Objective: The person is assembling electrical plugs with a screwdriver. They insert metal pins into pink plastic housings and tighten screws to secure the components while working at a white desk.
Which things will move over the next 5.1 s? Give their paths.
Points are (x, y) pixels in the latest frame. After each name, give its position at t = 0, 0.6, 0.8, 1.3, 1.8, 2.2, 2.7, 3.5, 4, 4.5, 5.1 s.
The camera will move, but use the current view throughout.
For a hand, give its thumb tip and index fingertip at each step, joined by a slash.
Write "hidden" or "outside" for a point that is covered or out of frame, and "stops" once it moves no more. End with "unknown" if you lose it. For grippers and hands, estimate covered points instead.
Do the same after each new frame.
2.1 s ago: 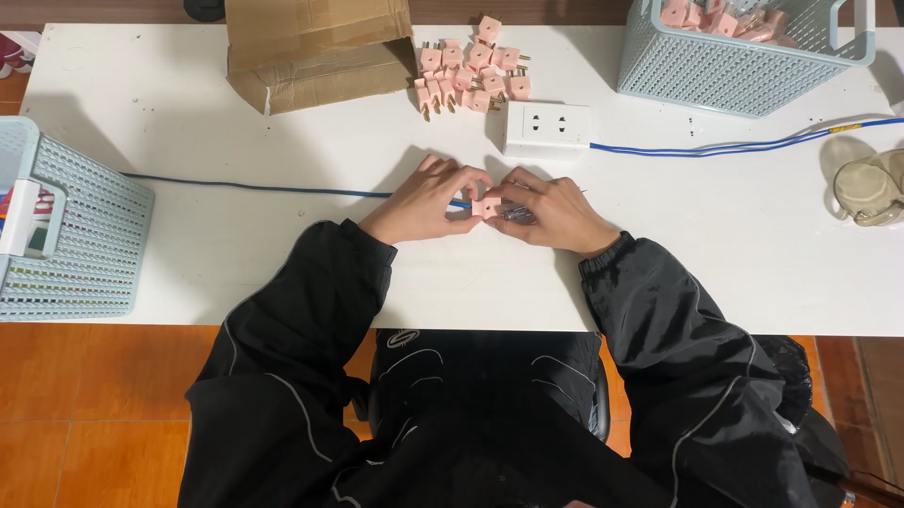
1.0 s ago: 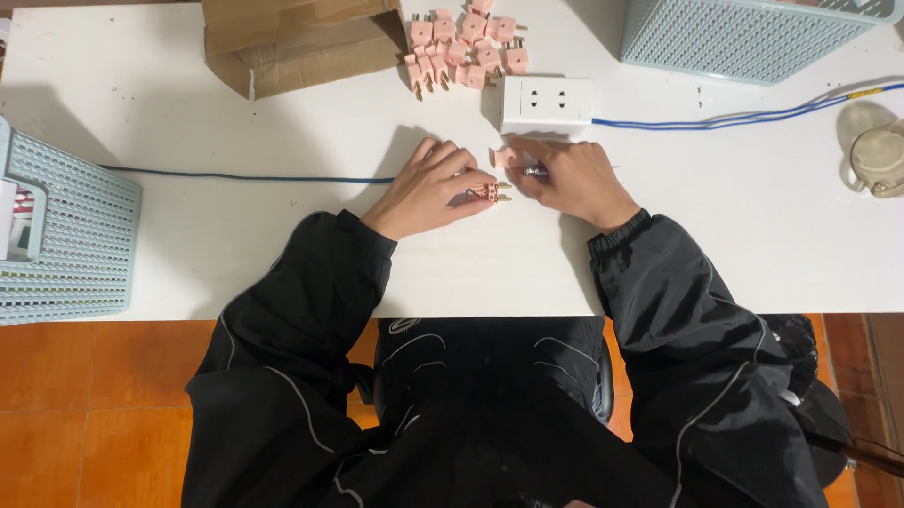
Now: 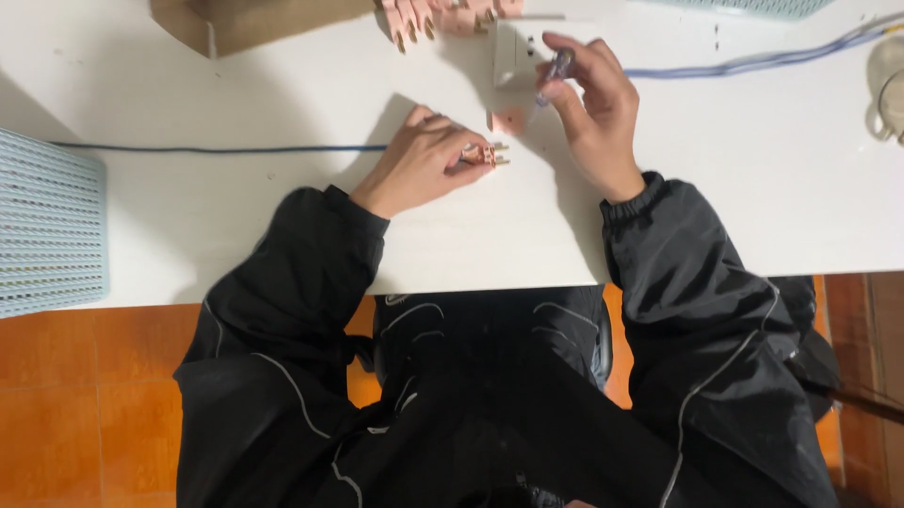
clear-handled screwdriver: (554, 78) (512, 124) (512, 124) (504, 125) (503, 121) (501, 122) (502, 119) (536, 90) (527, 87) (535, 114) (506, 135)
left hand: (488, 170)/(483, 153) (497, 171)/(482, 164) (494, 171)/(485, 162) (492, 162)/(472, 155) (492, 162)/(471, 152) (487, 161)/(475, 145) (488, 163)/(472, 147) (463, 134)/(461, 114) (448, 131)/(450, 111) (466, 166)/(465, 153) (467, 170)/(466, 152)
right hand: (546, 86)/(549, 39) (509, 129)/(514, 96) (506, 135)/(510, 101) (496, 127)/(491, 101) (505, 122)/(493, 87) (496, 129)/(490, 88) (503, 119)/(492, 80) (539, 87)/(557, 40) (527, 87)/(542, 42) (481, 125)/(494, 104) (471, 149)/(482, 135)

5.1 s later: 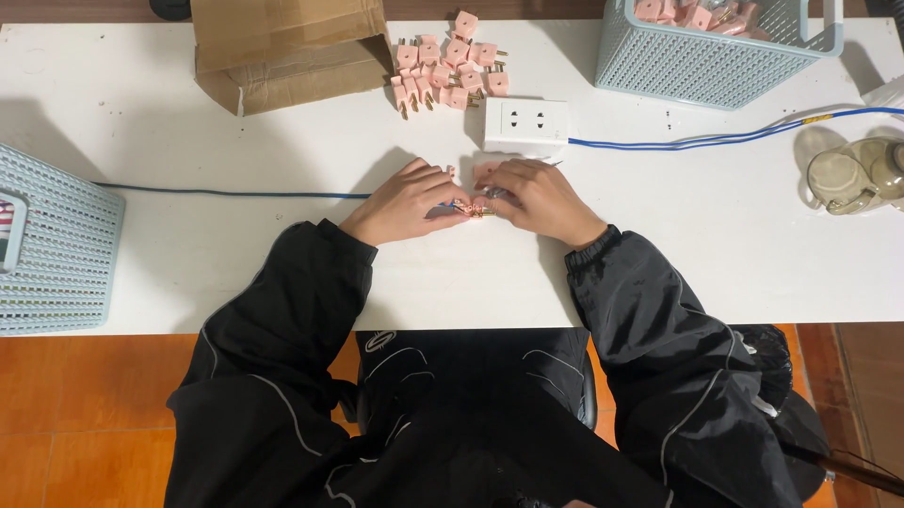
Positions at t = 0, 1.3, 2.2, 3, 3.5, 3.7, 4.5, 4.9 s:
clear-handled screwdriver: (503, 189) (494, 197) (493, 178) (506, 167) (497, 177) (488, 179) stops
right hand: (472, 199)/(481, 189) (477, 203)/(484, 195) (483, 187)/(482, 177) (510, 166)/(508, 135) (503, 178)/(489, 149) (495, 182)/(484, 145) (475, 187)/(466, 163) (477, 184)/(466, 164)

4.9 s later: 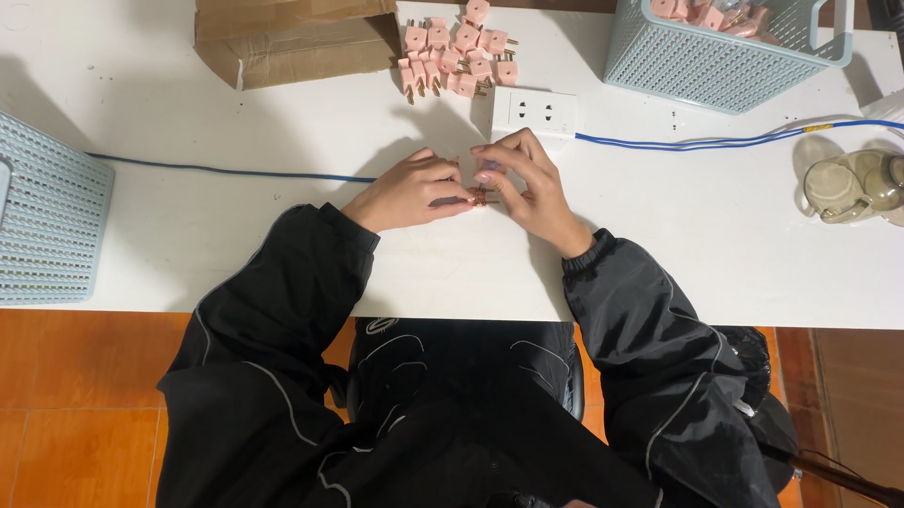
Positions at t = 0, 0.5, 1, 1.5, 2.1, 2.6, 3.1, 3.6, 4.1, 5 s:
clear-handled screwdriver: (489, 169) (492, 166) (489, 169) (491, 167) (489, 164) (490, 164) (491, 164) (490, 163) (499, 161) (509, 159)
right hand: (483, 172)/(473, 151) (493, 166)/(483, 138) (482, 170)/(475, 147) (497, 166)/(485, 134) (487, 168)/(482, 135) (493, 168)/(490, 126) (482, 171)/(485, 133) (490, 166)/(488, 131) (498, 162)/(503, 121) (505, 161)/(518, 121)

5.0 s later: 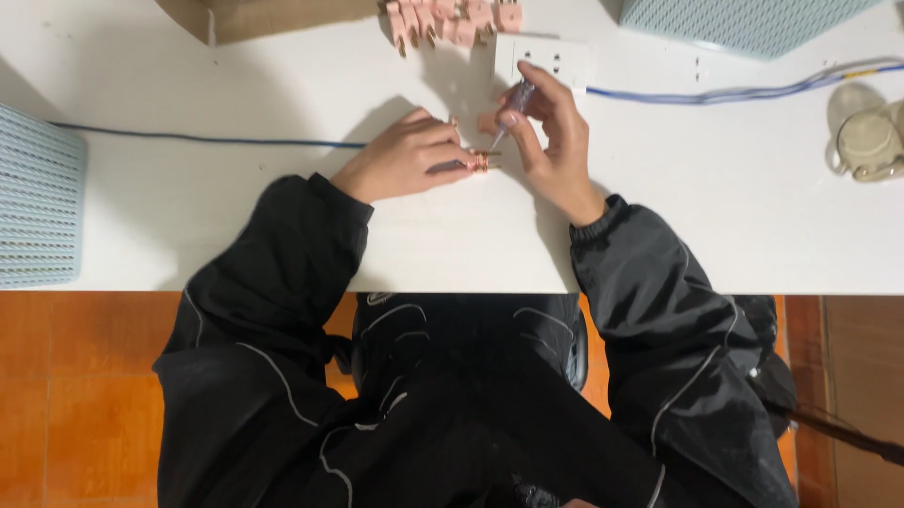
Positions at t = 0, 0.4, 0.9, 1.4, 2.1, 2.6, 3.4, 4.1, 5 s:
clear-handled screwdriver: (511, 113) (500, 130) (494, 137) stops
right hand: (507, 114)/(522, 67) (493, 135)/(504, 95) (487, 143)/(493, 102) (474, 146)/(481, 110) (484, 136)/(479, 104) (485, 136)/(476, 106) (493, 129)/(480, 95) (480, 140)/(475, 113) (492, 135)/(486, 108)

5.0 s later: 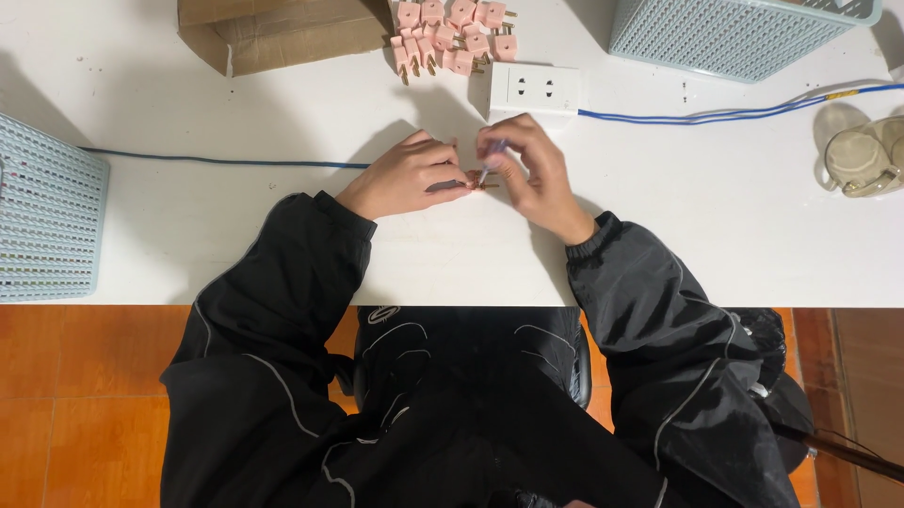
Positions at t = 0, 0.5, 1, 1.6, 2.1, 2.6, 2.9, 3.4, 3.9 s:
clear-handled screwdriver: (492, 157) (517, 167) (510, 171) (508, 176) (508, 176) (507, 178) (511, 177) (513, 174) (518, 180)
right hand: (491, 155)/(483, 131) (482, 173)/(484, 161) (479, 175)/(479, 169) (477, 189)/(480, 183) (476, 190)/(479, 180) (476, 188)/(479, 182) (480, 184)/(475, 182) (476, 185)/(485, 176) (486, 190)/(484, 179)

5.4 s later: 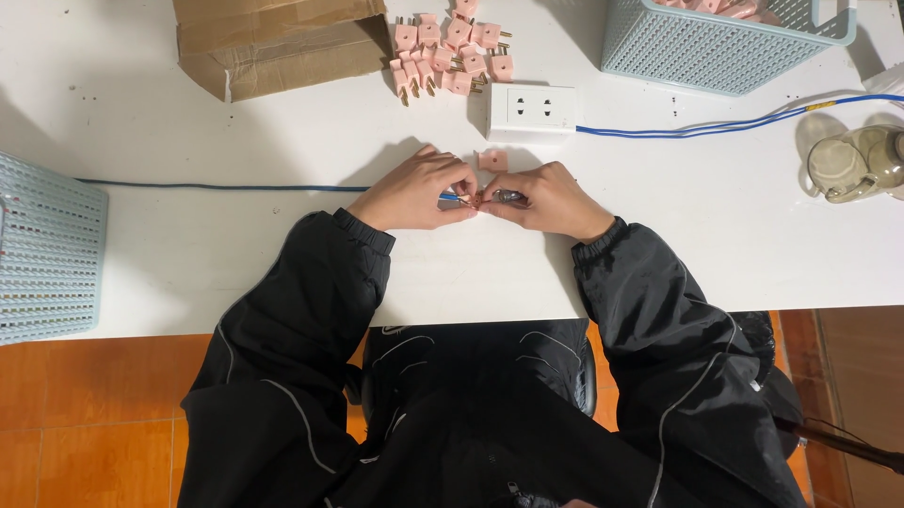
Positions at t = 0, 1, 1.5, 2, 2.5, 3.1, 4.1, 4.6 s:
clear-handled screwdriver: (520, 198) (520, 196) (518, 198) (517, 197) (516, 199) (531, 183) (508, 143) (493, 138)
left hand: (470, 213)/(469, 197) (470, 212)/(468, 196) (471, 212)/(469, 195) (473, 210)/(475, 191) (470, 211)/(476, 195) (469, 206)/(471, 198) (468, 208)/(466, 195) (462, 188)/(461, 180)
right hand: (486, 206)/(487, 198) (485, 218)/(486, 189) (484, 219)/(486, 191) (483, 217)/(484, 189) (479, 225)/(479, 196) (504, 200)/(500, 178) (517, 155)/(523, 143) (514, 154)/(513, 145)

